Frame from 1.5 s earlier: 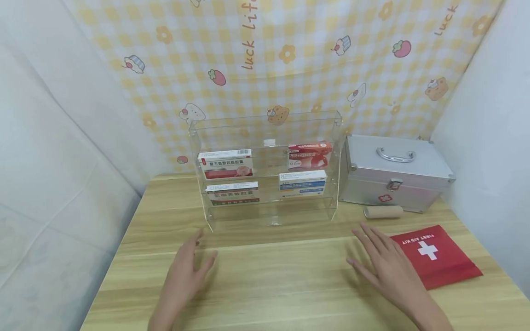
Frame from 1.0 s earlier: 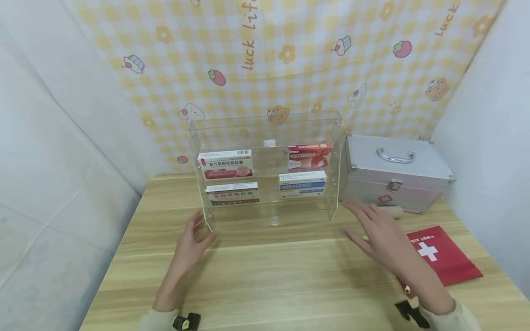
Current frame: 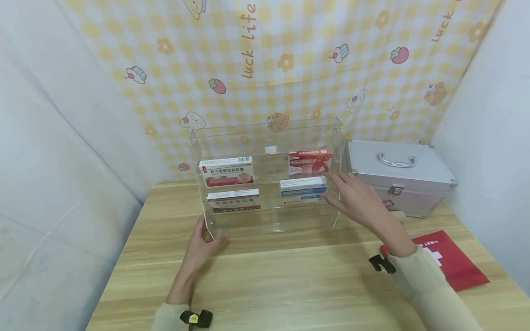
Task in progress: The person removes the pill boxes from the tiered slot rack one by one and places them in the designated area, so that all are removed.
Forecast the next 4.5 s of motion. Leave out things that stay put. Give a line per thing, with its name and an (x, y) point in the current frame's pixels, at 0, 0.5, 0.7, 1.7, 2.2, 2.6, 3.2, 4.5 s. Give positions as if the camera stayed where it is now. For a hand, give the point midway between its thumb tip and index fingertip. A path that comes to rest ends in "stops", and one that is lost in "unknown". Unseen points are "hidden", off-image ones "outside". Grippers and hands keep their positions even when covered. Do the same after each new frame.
blue and white pill box: (303, 190) (303, 190) (303, 190) (304, 191) (304, 187) (306, 173) (309, 171) (323, 248)
right hand: (322, 186) (319, 186) (319, 186) (320, 184) (320, 180) (325, 166) (330, 165) (340, 240)

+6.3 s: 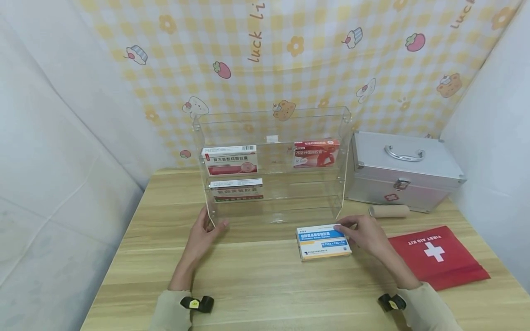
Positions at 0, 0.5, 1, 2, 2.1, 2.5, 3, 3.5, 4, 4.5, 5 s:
white, green and pink pill box: (237, 190) (237, 190) (237, 190) (237, 190) (237, 190) (237, 190) (236, 191) (235, 190) (235, 172) (233, 177) (245, 232)
right hand: (335, 228) (341, 224) (322, 216) (260, 182) (257, 182) (253, 183) (250, 185) (249, 182) (251, 164) (253, 169) (263, 221)

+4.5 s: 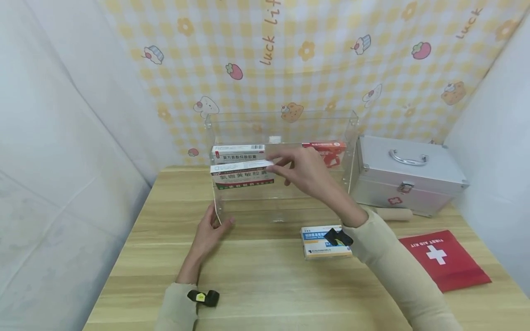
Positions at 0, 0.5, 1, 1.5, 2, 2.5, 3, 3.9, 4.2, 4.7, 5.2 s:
white, green and pink pill box: (243, 175) (252, 229) (255, 252) (257, 250) stops
red pill box: (328, 154) (328, 154) (328, 154) (328, 154) (328, 154) (328, 154) (328, 154) (328, 154) (320, 155) stops
right hand: (263, 166) (270, 218) (272, 241) (271, 235) (272, 236) (276, 230) (315, 189) (333, 149) stops

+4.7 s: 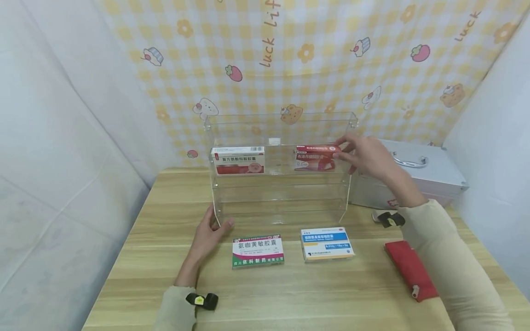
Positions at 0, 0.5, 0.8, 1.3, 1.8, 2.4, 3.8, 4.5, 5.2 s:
red pill box: (317, 158) (316, 157) (317, 156) (321, 144) (325, 133) (328, 161) (338, 260) (341, 283) (340, 283)
right hand: (334, 152) (332, 150) (334, 147) (341, 136) (348, 126) (352, 155) (364, 255) (355, 269) (352, 269)

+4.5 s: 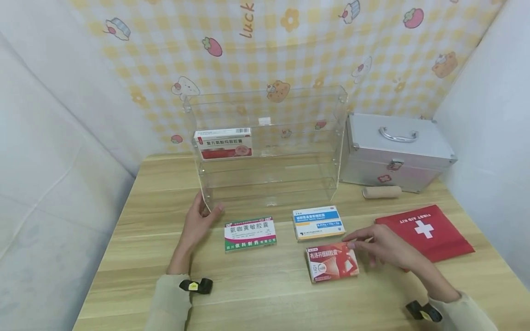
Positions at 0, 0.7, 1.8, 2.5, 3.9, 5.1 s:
white pill box with red band: (224, 144) (224, 144) (224, 144) (224, 144) (223, 137) (228, 155)
right hand: (345, 247) (342, 248) (301, 194) (250, 132) (239, 127) (246, 141)

